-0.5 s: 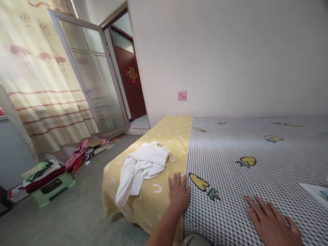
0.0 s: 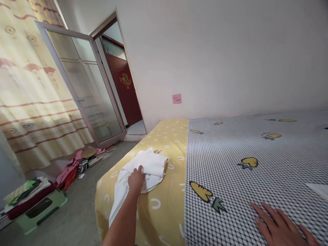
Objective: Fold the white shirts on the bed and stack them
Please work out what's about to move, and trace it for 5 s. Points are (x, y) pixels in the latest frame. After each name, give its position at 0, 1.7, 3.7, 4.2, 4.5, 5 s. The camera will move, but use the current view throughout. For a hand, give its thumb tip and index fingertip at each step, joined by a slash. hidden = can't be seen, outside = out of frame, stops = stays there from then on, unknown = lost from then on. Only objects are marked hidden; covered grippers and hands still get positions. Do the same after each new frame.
white short-sleeved blouse: (149, 166) (205, 231) outside hidden outside (234, 200)
left hand: (142, 173)/(142, 167) outside (193, 232)/(194, 224) outside (220, 236)/outside (187, 219)/(188, 217)

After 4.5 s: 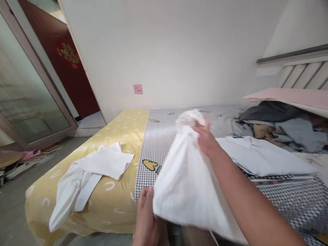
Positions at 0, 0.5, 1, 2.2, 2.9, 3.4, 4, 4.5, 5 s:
white short-sleeved blouse: (191, 181) (170, 168) (171, 167) (171, 179) stops
left hand: (151, 188)/(152, 200) (138, 191)/(140, 190) (146, 194)/(147, 203) (148, 195)/(147, 183) (154, 167)/(151, 160) stops
right hand: (196, 128)/(206, 119) (200, 165)/(204, 159) (202, 165)/(203, 168) (187, 173)/(183, 166) (188, 163)/(189, 157) (189, 163)/(189, 157) (190, 165)/(190, 159) (191, 165)/(190, 159) (191, 165)/(187, 157)

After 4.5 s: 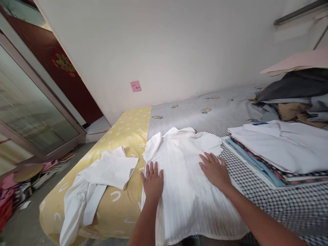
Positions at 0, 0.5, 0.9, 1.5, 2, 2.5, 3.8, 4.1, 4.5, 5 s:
white short-sleeved blouse: (183, 182) (183, 182) (183, 182) (183, 182) (183, 182) (183, 182) (183, 182) (183, 182) (176, 171) (175, 172)
left hand: (160, 171)/(156, 163) (159, 171)/(155, 162) (158, 171)/(154, 163) (157, 171)/(154, 163) (156, 172)/(153, 165) (156, 172)/(153, 165) (156, 176)/(156, 168) (155, 168)/(157, 163) (147, 153)/(143, 151) (143, 155)/(142, 156)
right hand: (202, 162)/(201, 156) (202, 163)/(197, 155) (183, 158)/(181, 151) (186, 151)/(187, 144) (191, 161)/(190, 153) (191, 159)/(191, 155) stops

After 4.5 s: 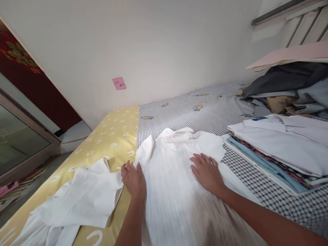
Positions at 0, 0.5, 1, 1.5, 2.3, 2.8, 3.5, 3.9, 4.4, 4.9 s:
white short-sleeved blouse: (177, 184) (176, 186) (177, 190) (180, 196) (186, 198) (195, 190) (195, 190) (195, 190) (185, 175) (187, 182)
left hand: (138, 164)/(132, 162) (133, 168)/(131, 169) (129, 173)/(130, 174) (130, 179)/(132, 176) (132, 184)/(135, 180) unknown
right hand: (194, 165)/(191, 160) (194, 165)/(191, 159) (194, 164)/(191, 159) (194, 164)/(190, 159) (192, 164)/(189, 158) (192, 164)/(189, 158) (190, 161)/(190, 160) (190, 158)/(189, 157) (180, 133)/(184, 129) (188, 163)/(178, 161)

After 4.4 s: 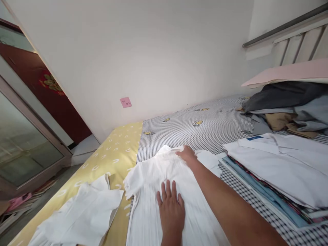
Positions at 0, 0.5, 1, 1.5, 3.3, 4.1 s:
white short-sleeved blouse: (172, 198) (173, 206) (177, 196) (177, 197) (175, 195) (177, 188)
left hand: (176, 195)/(174, 181) (171, 193)/(171, 184) (172, 168)/(161, 159) (154, 161)/(149, 162) (149, 174)/(148, 166) (154, 168)/(153, 170)
right hand: (178, 151)/(182, 146) (185, 183)/(176, 180) (181, 181)/(174, 177) (184, 181)/(172, 173) unknown

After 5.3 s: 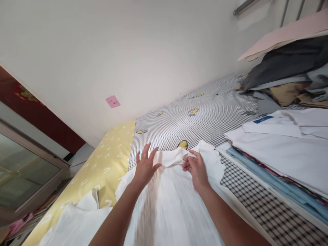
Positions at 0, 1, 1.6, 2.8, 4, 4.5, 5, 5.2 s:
white short-sleeved blouse: (172, 201) (175, 196) (182, 212) stops
left hand: (160, 162)/(158, 154) (159, 164)/(162, 157) (145, 219)/(145, 201) outside/(133, 226) stops
right hand: (188, 156)/(189, 151) (181, 163)/(175, 157) (171, 174)/(168, 164) (201, 205)/(196, 186) (202, 205)/(196, 187) (202, 206)/(197, 188) (203, 205)/(193, 189) (205, 210)/(179, 201)

